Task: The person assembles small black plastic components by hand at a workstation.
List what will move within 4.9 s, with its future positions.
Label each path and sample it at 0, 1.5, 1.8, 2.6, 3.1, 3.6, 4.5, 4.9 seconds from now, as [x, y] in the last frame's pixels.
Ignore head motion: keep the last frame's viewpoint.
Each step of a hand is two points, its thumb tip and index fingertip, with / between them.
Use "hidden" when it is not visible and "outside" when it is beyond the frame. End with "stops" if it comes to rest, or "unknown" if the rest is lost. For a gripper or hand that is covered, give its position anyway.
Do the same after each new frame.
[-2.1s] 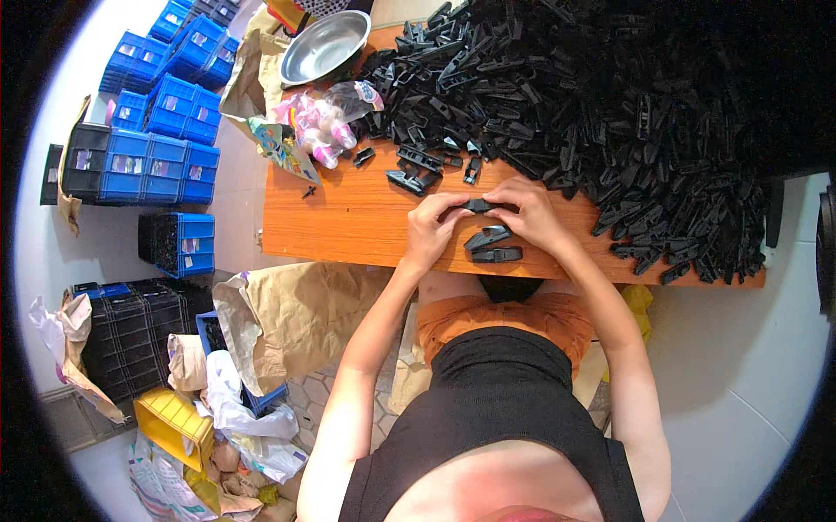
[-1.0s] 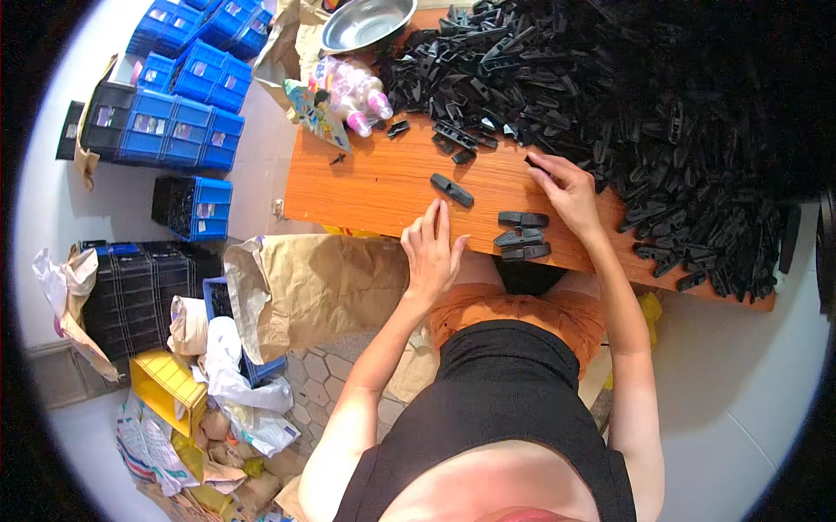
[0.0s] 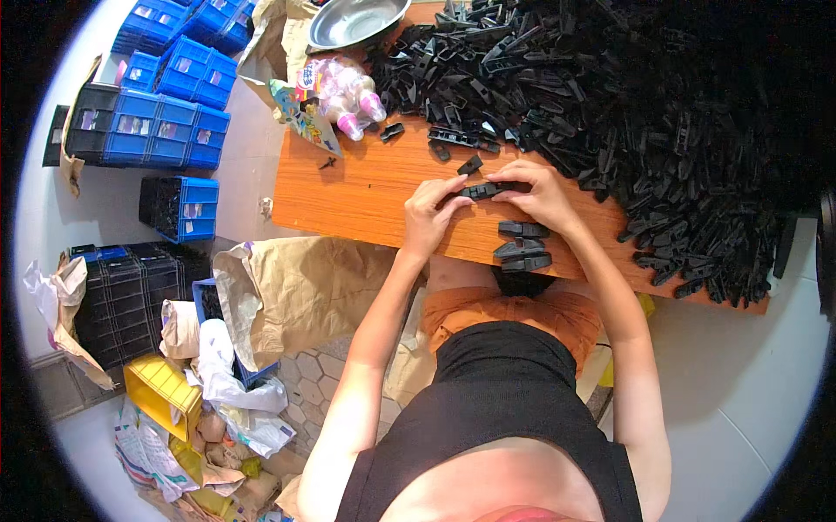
black plastic clip: [481, 191] [526, 216] [526, 216] [526, 216] hidden hidden hidden hidden
black plastic clip: [452, 137] [461, 191] [469, 190] [514, 203] [532, 284] hidden hidden hidden
left hand: [468, 202]/[463, 180] [450, 198]/[442, 185] [452, 200]/[447, 184] [496, 215]/[497, 195] [525, 293]/[523, 258] [487, 143]/[455, 96] [516, 232]/[491, 173] [494, 205]/[453, 141]
right hand: [495, 201]/[488, 178] [506, 183]/[497, 162] [495, 196]/[484, 178] [519, 210]/[510, 193] [549, 268]/[551, 250] [531, 130]/[553, 94] [505, 84]/[517, 52] [500, 118]/[518, 104]

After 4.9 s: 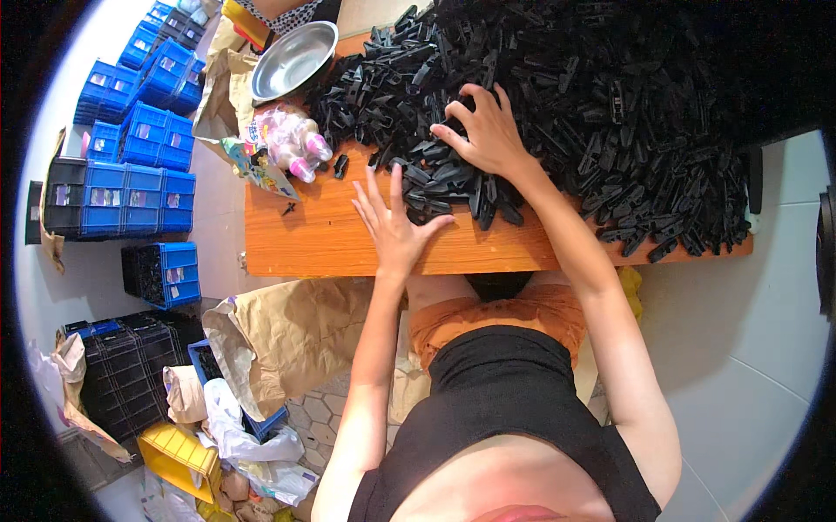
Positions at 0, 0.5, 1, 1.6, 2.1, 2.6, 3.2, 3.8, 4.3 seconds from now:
black plastic clip: hidden hidden [485, 212] [485, 212] [446, 239] [503, 239] [497, 252] stops
left hand: [449, 218]/[396, 165] [402, 217]/[375, 178] [482, 257]/[481, 236] [484, 254]/[480, 232] [448, 245]/[439, 225] [489, 250]/[488, 234] [490, 257]/[487, 237] [481, 252]/[479, 233] [487, 259]/[486, 242]
right hand: [436, 133]/[452, 116] [405, 139]/[416, 118] [518, 214]/[521, 206] [500, 224]/[500, 211] [491, 246]/[490, 231] [536, 217]/[540, 200] [556, 252]/[548, 222] [530, 253]/[528, 234] [524, 259]/[521, 241]

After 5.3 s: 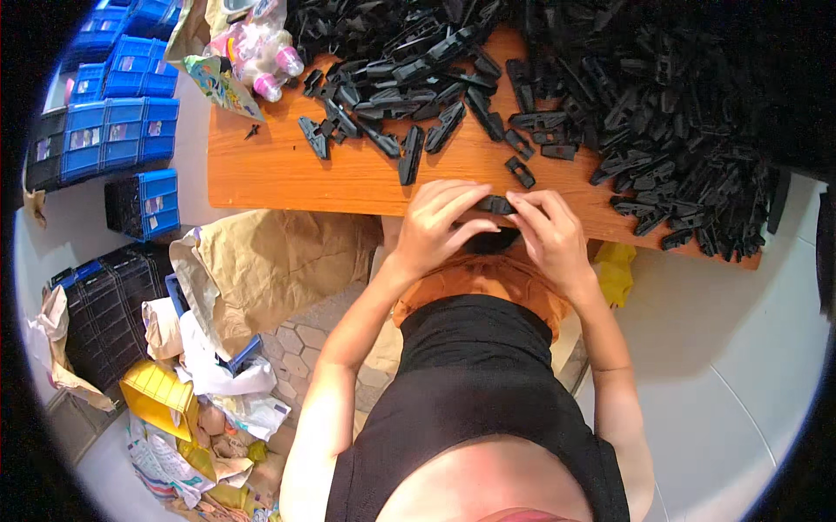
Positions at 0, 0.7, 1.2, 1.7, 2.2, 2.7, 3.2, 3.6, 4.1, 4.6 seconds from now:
black plastic clip: [410, 154] [427, 154] [424, 176] [481, 172] [502, 193] [498, 195] hidden hidden hidden hidden
small black plastic cap: [520, 172] [538, 162] [521, 177] [516, 193] [529, 192] hidden hidden hidden hidden hidden
black plastic clip: [444, 128] [444, 128] [444, 128] [444, 128] [444, 128] [444, 128] [462, 129] [467, 184] [491, 191] [503, 199]
left hand: [477, 212]/[476, 191] [429, 174]/[409, 154] [417, 199]/[410, 178] [457, 190]/[463, 173] [474, 206]/[477, 187] [480, 201]/[473, 181] [449, 161]/[452, 136] [446, 204]/[482, 157] [455, 195]/[463, 173] [476, 193]/[485, 169]
right hand: [514, 220]/[514, 196] [537, 173]/[539, 151] [516, 186]/[520, 167] [515, 205]/[513, 182] [530, 204]/[531, 182] [517, 209]/[515, 191] [514, 172]/[521, 152] [529, 171]/[531, 150] [511, 200]/[514, 178] [512, 207]/[510, 188]

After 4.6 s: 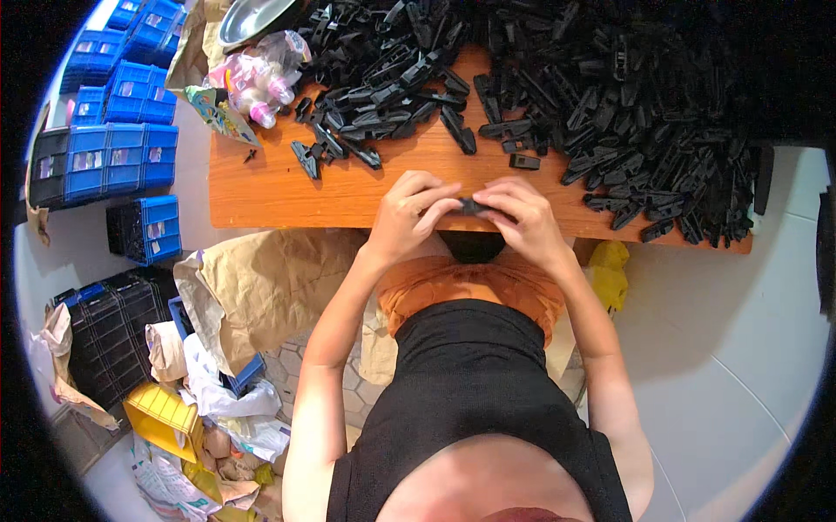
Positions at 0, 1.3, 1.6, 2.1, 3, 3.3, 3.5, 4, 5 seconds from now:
black plastic clip: [458, 130] [462, 198] [473, 239] hidden hidden hidden hidden hidden hidden
black plastic clip: hidden hidden hidden [463, 147] [460, 186] [461, 185] [459, 189] [468, 227] [468, 227]
black plastic clip: [362, 153] [362, 153] [362, 153] [362, 153] [362, 153] [362, 153] [362, 153] [377, 177] [460, 180]
left hand: [451, 205]/[457, 182] [434, 207]/[447, 189] [481, 167]/[486, 142] [463, 142]/[463, 110] [438, 194]/[432, 178] [443, 196]/[440, 181] [447, 200]/[443, 183] [402, 190]/[393, 179] [445, 188]/[446, 164]
right hand: [486, 215]/[482, 197] [486, 212]/[475, 190] [500, 237]/[486, 214] [514, 163]/[508, 139] [483, 198]/[483, 174] [486, 200]/[481, 179] [479, 203]/[473, 181] [483, 120]/[493, 108] [490, 167]/[495, 146]

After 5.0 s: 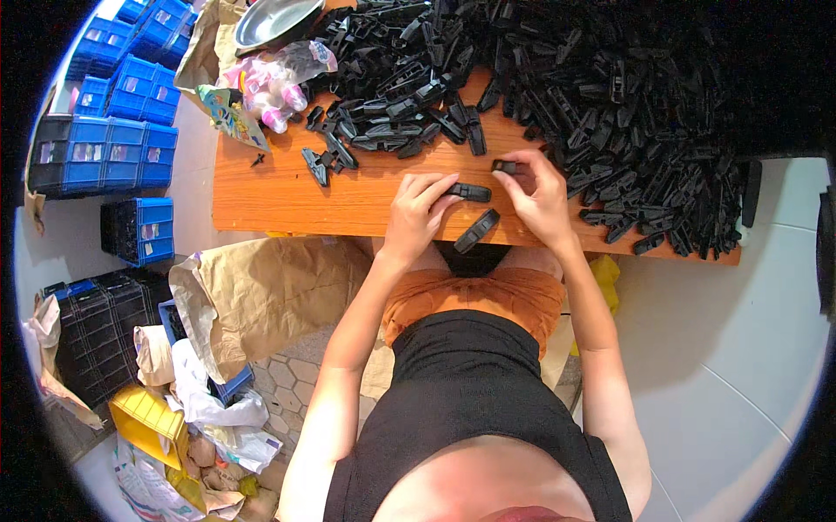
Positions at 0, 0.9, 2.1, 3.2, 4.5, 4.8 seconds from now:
black plastic clip: [468, 192] [479, 192] [479, 217] stops
black plastic clip: [474, 130] [474, 130] [482, 174] [480, 197] [480, 206] [480, 206]
left hand: [452, 200]/[454, 177] [459, 201]/[461, 183] [452, 182]/[465, 164] [443, 152]/[452, 130] [459, 176]/[468, 159] [437, 177]/[446, 152]
right hand: [496, 181]/[501, 162] [491, 205]/[488, 186] [514, 177]/[510, 159] [508, 199]/[504, 183] [496, 186]/[495, 167] [501, 194]/[496, 177]

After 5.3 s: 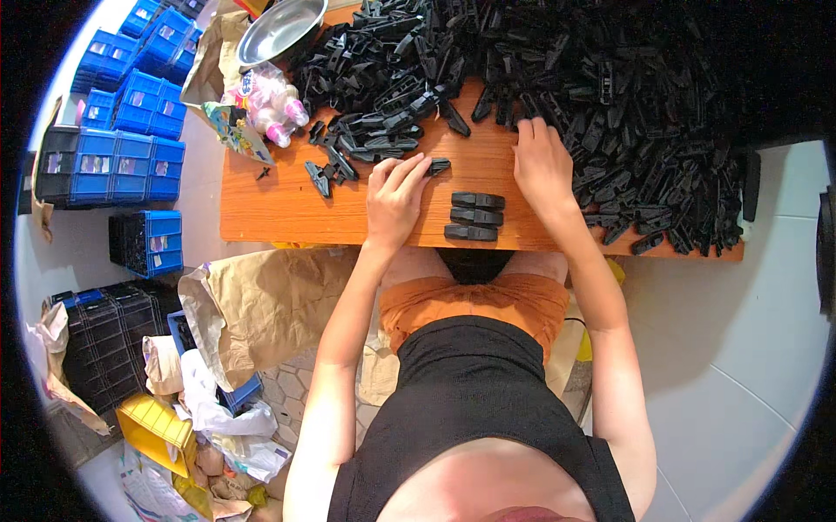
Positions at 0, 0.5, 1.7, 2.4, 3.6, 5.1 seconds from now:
black plastic clip: [435, 166] [462, 165] [462, 183] [462, 219] hidden hidden
black plastic clip: [317, 179] [317, 179] [317, 179] [315, 217] [441, 171] [448, 183]
left hand: [425, 179]/[428, 158] [448, 180]/[450, 159] [427, 185]/[427, 167] [325, 227]/[310, 214] [433, 193]/[435, 169] [428, 197]/[433, 174]
right hand: [522, 151]/[522, 128] [503, 157]/[504, 140] [484, 189]/[479, 172] [477, 154]/[480, 142] [472, 180]/[476, 158] [472, 190]/[466, 170]

